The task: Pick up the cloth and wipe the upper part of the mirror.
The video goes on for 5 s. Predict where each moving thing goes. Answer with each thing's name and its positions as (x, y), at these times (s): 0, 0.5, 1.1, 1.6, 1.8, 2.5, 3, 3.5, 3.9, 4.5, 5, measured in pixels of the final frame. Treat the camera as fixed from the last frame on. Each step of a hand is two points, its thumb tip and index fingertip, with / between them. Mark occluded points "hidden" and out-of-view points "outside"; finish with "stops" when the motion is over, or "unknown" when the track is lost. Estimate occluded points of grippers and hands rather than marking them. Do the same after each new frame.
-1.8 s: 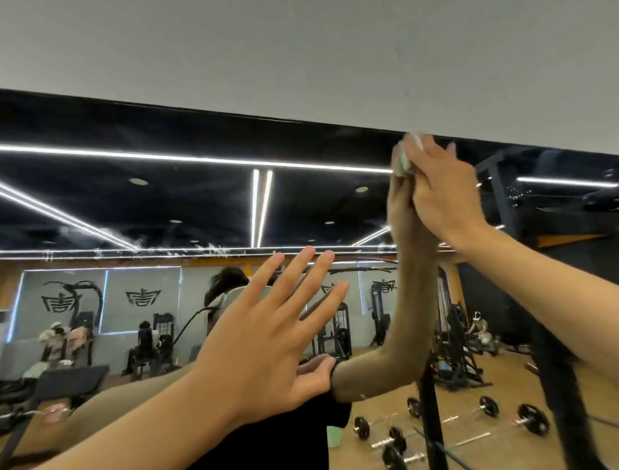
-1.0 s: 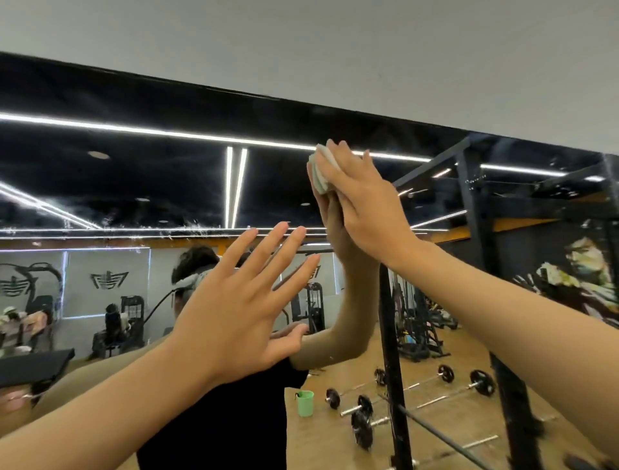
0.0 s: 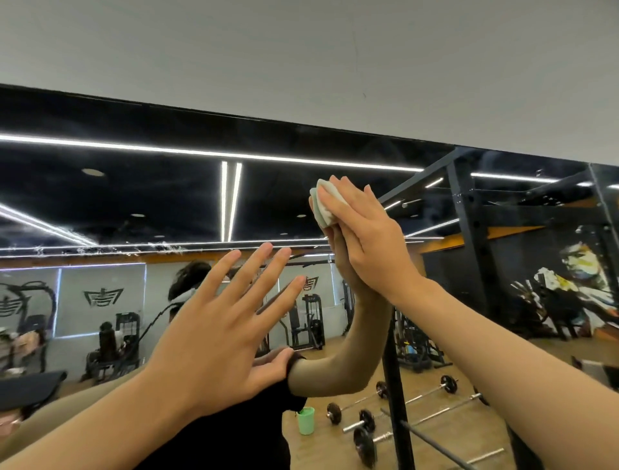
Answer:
small pale green cloth: (327, 202) (350, 205) (488, 192) (468, 185) (404, 189) (344, 167) (471, 170) (280, 157) (447, 151) (327, 171) (384, 155)
left hand: (289, 345)/(292, 272) (317, 307)/(303, 264) (391, 299)/(399, 248) (387, 307)/(394, 251) (389, 308)/(393, 253) (391, 309)/(392, 253) (395, 312)/(396, 254) (393, 311)/(394, 254) stops
right hand: (337, 217)/(324, 185) (362, 223)/(346, 190) (498, 204)/(489, 182) (547, 189)/(530, 162) (409, 215)/(399, 179) (355, 188)/(336, 153) (481, 184)/(467, 157) (302, 170)/(274, 142) (456, 162)/(443, 139) (351, 180)/(323, 156) (392, 173)/(375, 149)

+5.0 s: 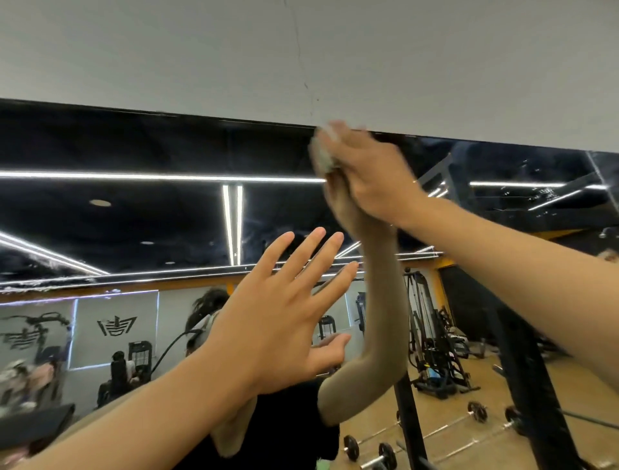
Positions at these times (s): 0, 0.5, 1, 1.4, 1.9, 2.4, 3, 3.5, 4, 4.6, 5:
small pale green cloth: (326, 147) (442, 194) (267, 199) (395, 198) (398, 201) (441, 204) (590, 209) (462, 202) (593, 190) (516, 195) (586, 172)
left hand: (340, 327)/(340, 262) (343, 328)/(341, 262) (344, 329)/(339, 263) (343, 329)/(340, 261) (340, 331)/(337, 267) (460, 314)/(453, 257) (493, 329)/(484, 268) (497, 331)/(483, 268) (506, 334)/(484, 270) (493, 332)/(484, 270) (492, 333)/(486, 270)
right hand: (336, 167)/(318, 142) (460, 211)/(434, 177) (287, 212)/(257, 191) (411, 211)/(385, 184) (473, 187)/(437, 169) (459, 227)/(439, 194) (602, 220)/(585, 197) (468, 226)/(464, 190) (610, 210)/(593, 188) (538, 210)/(514, 183) (596, 186)/(583, 173)

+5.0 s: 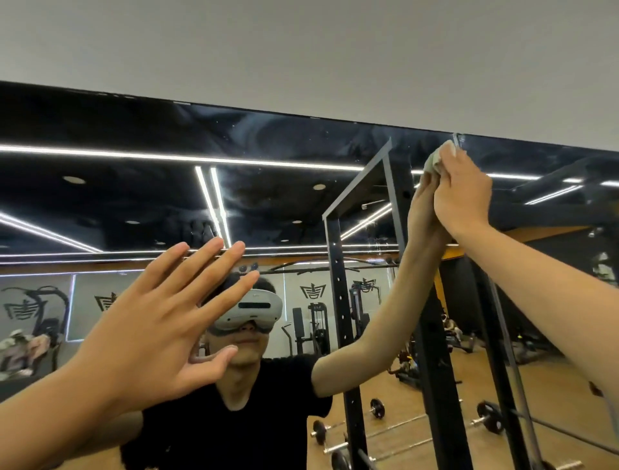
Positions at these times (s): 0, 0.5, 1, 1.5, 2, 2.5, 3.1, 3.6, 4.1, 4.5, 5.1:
small pale green cloth: (440, 158) (254, 154) (334, 160) (197, 180) (204, 119) (346, 132) (333, 127) (252, 138) (195, 126) (378, 149) (326, 126)
right hand: (446, 175)/(441, 159) (262, 186)/(258, 140) (345, 177)/(331, 143) (219, 195)/(187, 165) (234, 131)/(196, 92) (362, 150)/(343, 116) (340, 138)/(334, 113) (269, 157)/(250, 117) (207, 152)/(193, 113) (380, 168)/(374, 140) (340, 137)/(327, 103)

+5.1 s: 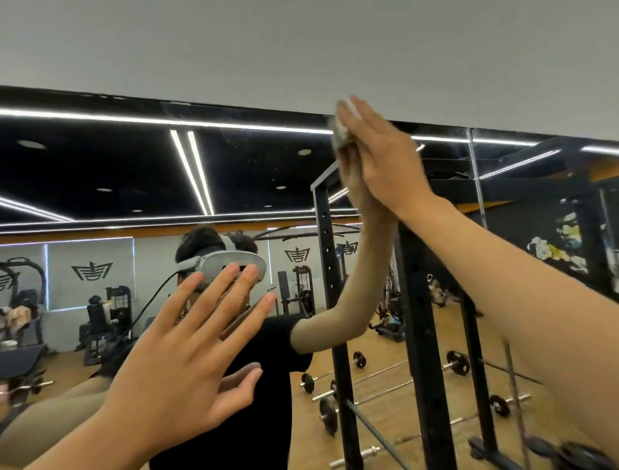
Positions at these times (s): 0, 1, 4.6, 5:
small pale green cloth: (341, 126) (240, 181) hidden (464, 211)
left hand: (254, 362)/(261, 288) (255, 361)/(261, 288) (330, 400)/(332, 329) (329, 399)/(333, 328)
right hand: (356, 138)/(343, 100) (259, 209)/(238, 166) unknown

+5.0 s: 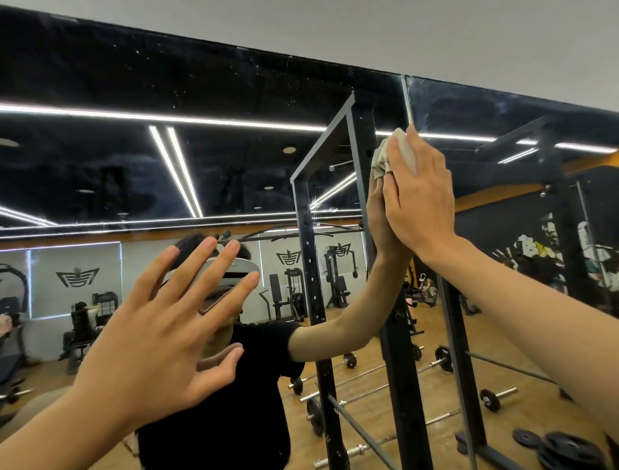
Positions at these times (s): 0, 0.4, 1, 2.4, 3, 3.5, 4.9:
small pale green cloth: (393, 153) (399, 179) (401, 186) (397, 223) (401, 279) (396, 156) (324, 199)
right hand: (399, 164)/(441, 126) (403, 205)/(400, 175) (407, 213)/(402, 183) (410, 244)/(401, 218) (411, 293)/(411, 276) (402, 165)/(400, 149) (334, 222)/(320, 190)

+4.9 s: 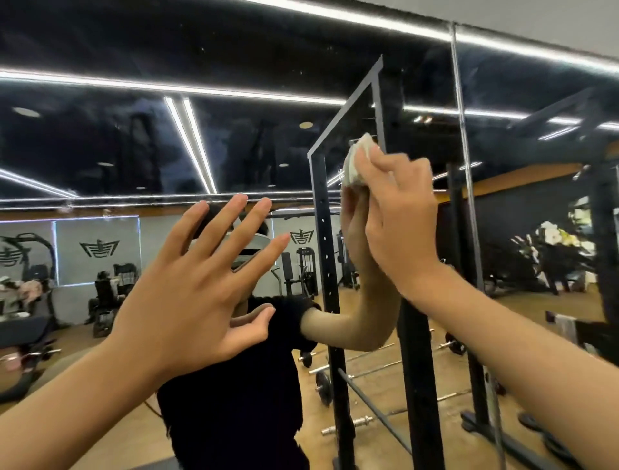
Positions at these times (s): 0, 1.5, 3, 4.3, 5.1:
small pale green cloth: (360, 159) (312, 206) (252, 219) (202, 119) (178, 190)
left hand: (267, 300)/(273, 228) (257, 293)/(248, 228) (89, 391)/(107, 298) stops
right hand: (370, 185)/(356, 148) (329, 234)/(314, 195) (266, 251)/(252, 220) (221, 139)/(213, 120) (203, 225)/(179, 189)

